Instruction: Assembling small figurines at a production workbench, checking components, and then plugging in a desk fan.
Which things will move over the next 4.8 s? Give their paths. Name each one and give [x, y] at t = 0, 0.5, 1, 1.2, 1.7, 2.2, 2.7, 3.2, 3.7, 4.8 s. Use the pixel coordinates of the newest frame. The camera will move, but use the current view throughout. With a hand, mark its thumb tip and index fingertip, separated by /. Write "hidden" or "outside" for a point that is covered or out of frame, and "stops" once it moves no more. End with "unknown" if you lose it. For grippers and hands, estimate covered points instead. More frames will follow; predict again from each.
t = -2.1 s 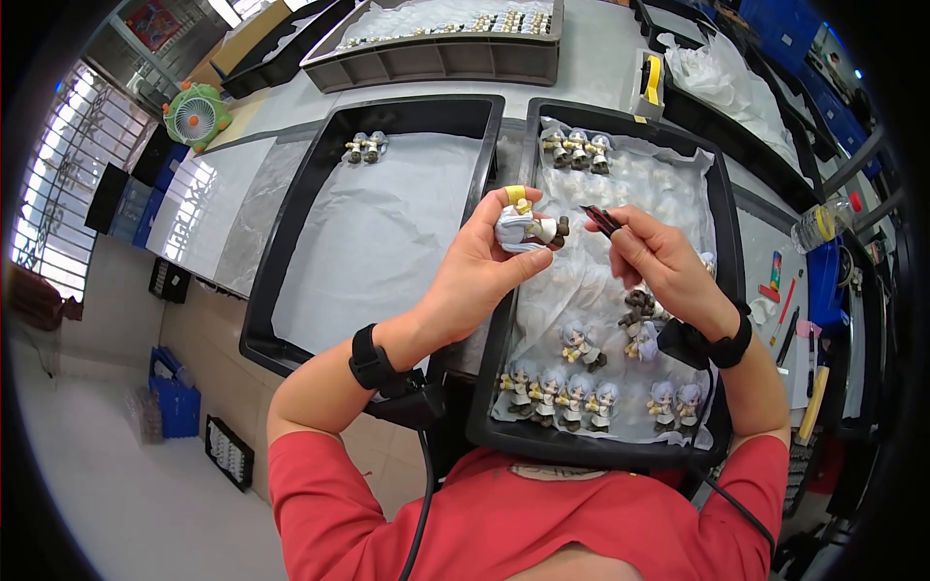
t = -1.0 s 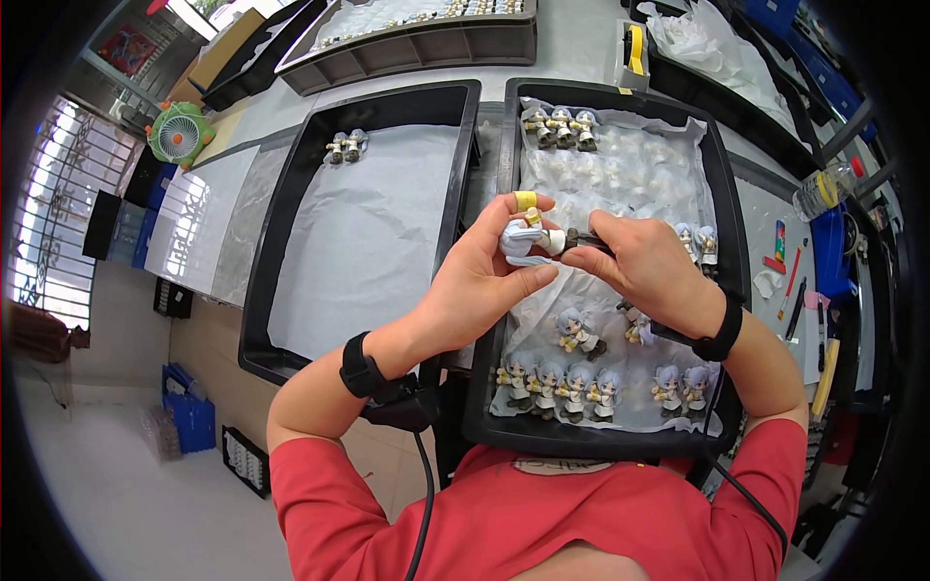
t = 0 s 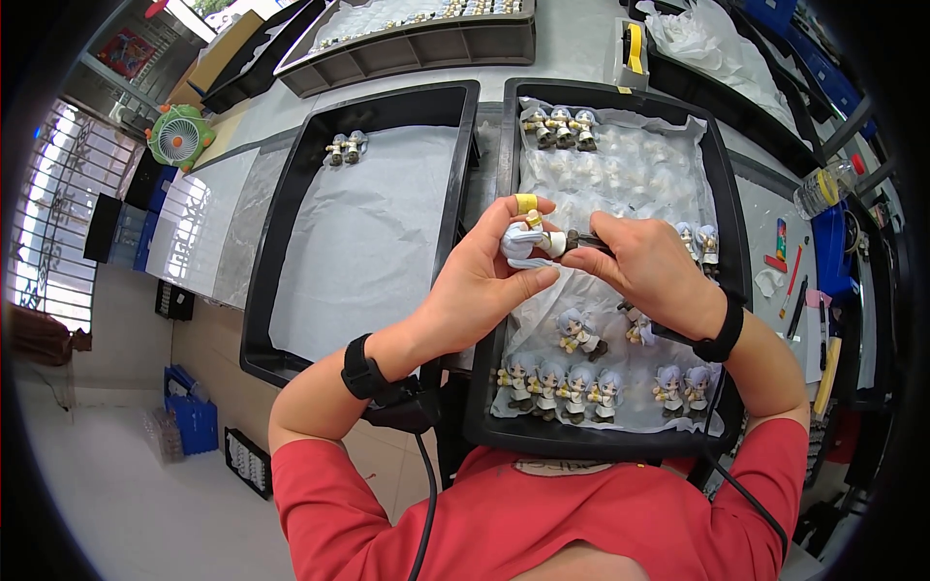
small white-haired figurine: hidden [535, 243] [519, 234] [523, 238] [523, 238] [524, 238] [524, 237] [539, 252] [450, 186] [581, 453]
thin black hand tool: [591, 243] [594, 246] [591, 241] [592, 244] [597, 248] [599, 249] [599, 248] [609, 222] [684, 290] [804, 463]
right hand: [574, 262]/[613, 250] [573, 263]/[613, 257] [589, 261]/[566, 207] [586, 258]/[569, 212] [588, 259]/[570, 214] [587, 260]/[569, 216] [588, 258]/[569, 214] [587, 230]/[581, 235] [786, 163]/[775, 147] [601, 495]/[590, 479]

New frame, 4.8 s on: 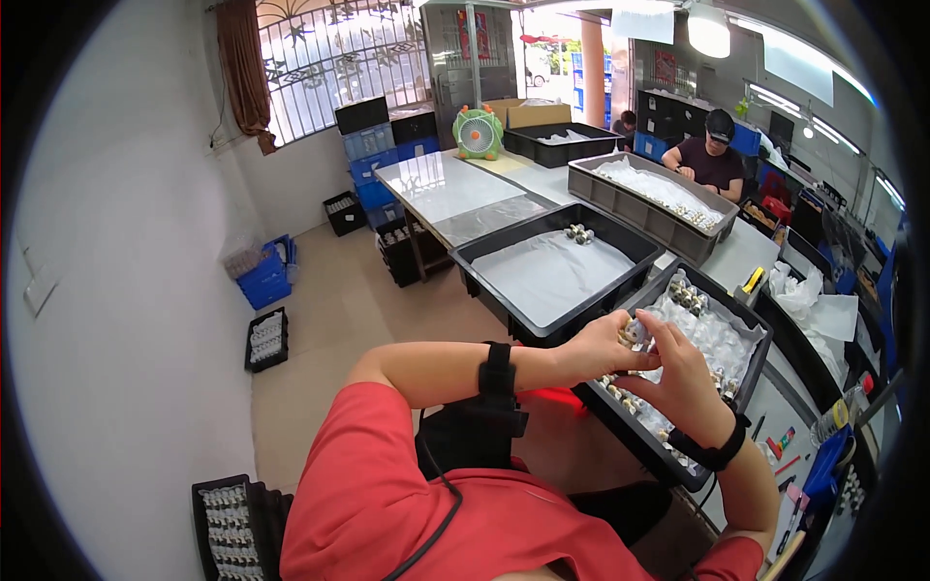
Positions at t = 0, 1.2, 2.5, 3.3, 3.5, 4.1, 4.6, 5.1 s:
small white-haired figurine: [636, 336] [611, 260] hidden hidden hidden hidden hidden hidden
green desk fan with white cord: [477, 134] [477, 134] [474, 128] [462, 107] [462, 107] [480, 134] [484, 144] [478, 141]
left hand: [656, 358]/[641, 340] [298, 294]/[297, 298] [455, 123]/[455, 121] [475, 98]/[478, 98] [484, 91]/[489, 91] [475, 123]/[477, 123] [482, 131]/[485, 132] [476, 119]/[489, 130]
right hand: [628, 382]/[645, 315] [611, 271]/[615, 253] [583, 203]/[594, 199] [459, 113]/[471, 115] [475, 102]/[476, 107] [503, 86]/[500, 91] [481, 75]/[485, 81] [465, 30]/[466, 34]

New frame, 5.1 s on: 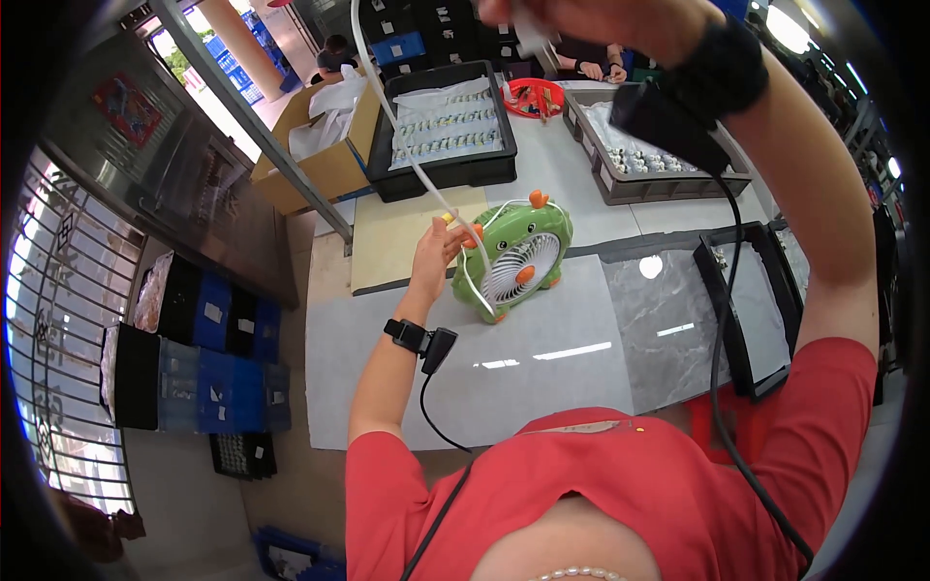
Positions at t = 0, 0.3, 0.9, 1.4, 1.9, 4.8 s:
green desk fan with white cord: [511, 260] [511, 249] [510, 257] [526, 270] hidden [572, 216]
left hand: [440, 219]/[457, 213] [454, 234]/[444, 213] [475, 247]/[465, 232] [469, 249]/[468, 249] unknown

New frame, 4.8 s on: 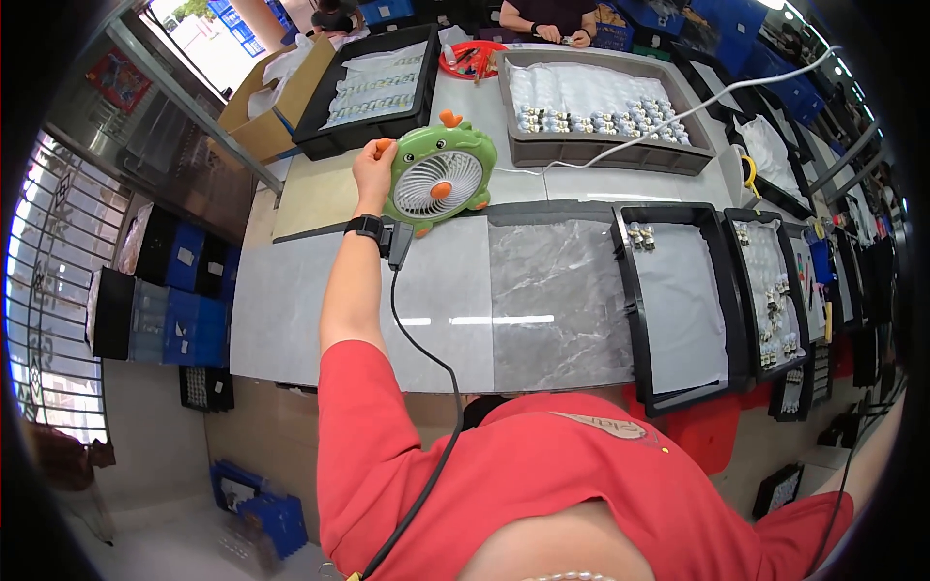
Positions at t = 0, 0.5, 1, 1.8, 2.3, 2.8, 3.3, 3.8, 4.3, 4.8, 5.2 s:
green desk fan with white cord: [439, 177] [439, 172] [438, 174] [438, 174] [438, 174] [438, 174] [438, 174] [438, 174] [422, 168] [439, 169] [439, 169]
left hand: [396, 145]/[395, 143] [407, 148]/[381, 134] [412, 316]/[399, 308] [493, 475]/[487, 467] [625, 428]/[624, 408] [710, 375]/[709, 351] [516, 317]/[494, 312] [428, 245]/[394, 250] [416, 229]/[395, 220] [434, 244]/[398, 243] [572, 315]/[555, 284]

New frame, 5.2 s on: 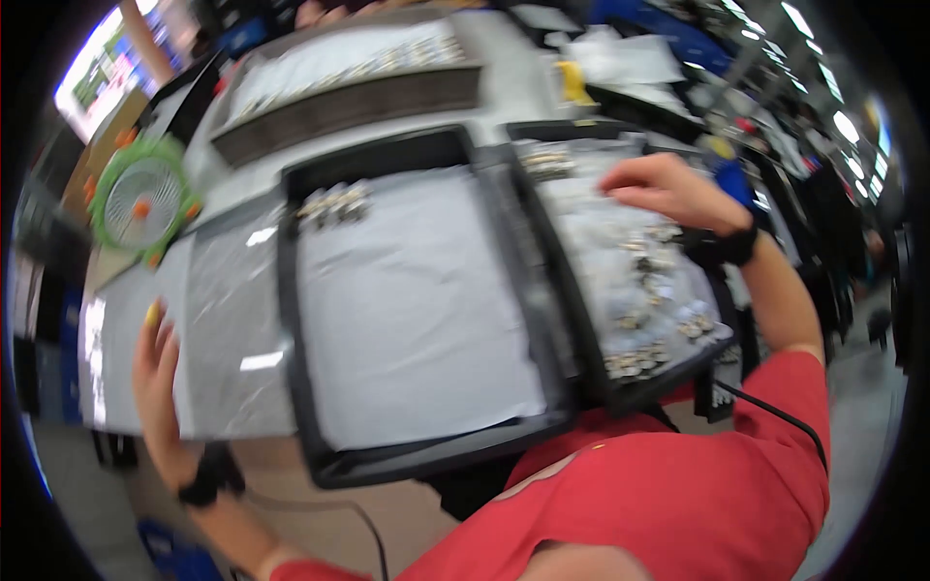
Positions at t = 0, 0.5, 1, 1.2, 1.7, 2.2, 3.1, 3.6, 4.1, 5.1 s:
left hand: [168, 350]/[155, 313] [725, 487]/[760, 443] [742, 453]/[768, 418] [739, 430]/[764, 394] [743, 386]/[764, 352] [778, 409]/[786, 391] [792, 427]/[772, 427] [753, 455]/[755, 433] outside [379, 529]/[381, 509]
right hand: [615, 197]/[601, 188] [801, 400]/[799, 392] [851, 472]/[857, 474] [853, 448]/[858, 455] [860, 391]/[869, 395] [816, 359]/[820, 350] [778, 326]/[773, 322] [773, 327]/[768, 321] [657, 436]/[628, 418] [580, 537]/[580, 530]

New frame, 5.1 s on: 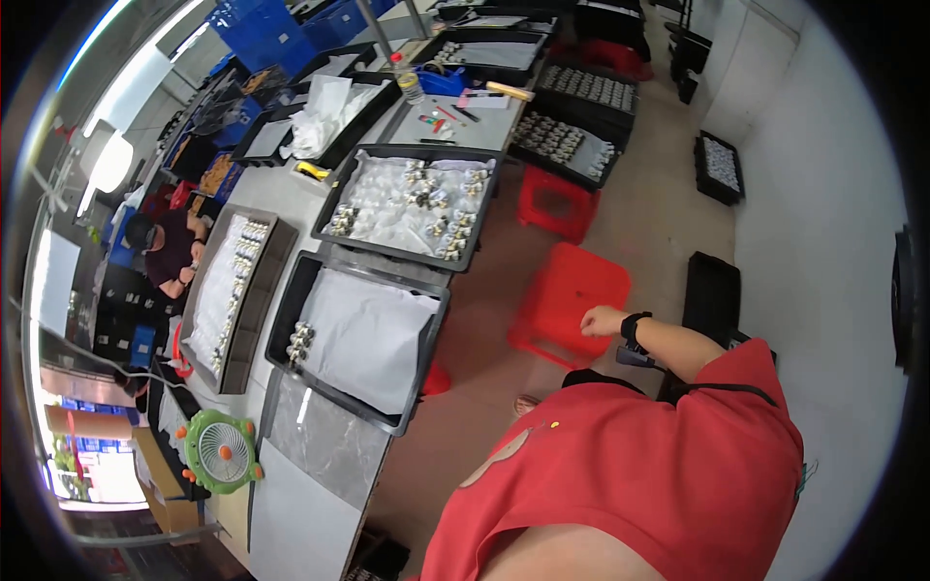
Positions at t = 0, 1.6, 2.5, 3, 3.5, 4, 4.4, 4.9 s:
left hand: [489, 448]/[484, 439] [640, 211]/[637, 220] [677, 81]/[673, 89] [658, 80]/[652, 83] [674, 97]/[666, 101] [676, 105]/[669, 111] [680, 106]/[672, 112] [678, 91]/[670, 97]
right hand: [587, 332]/[587, 330] [741, 253]/[740, 259] [704, 112]/[701, 117] [710, 118]/[710, 123] [725, 151]/[724, 156] [729, 147]/[728, 153] [732, 150]/[731, 156] [718, 134]/[717, 140]

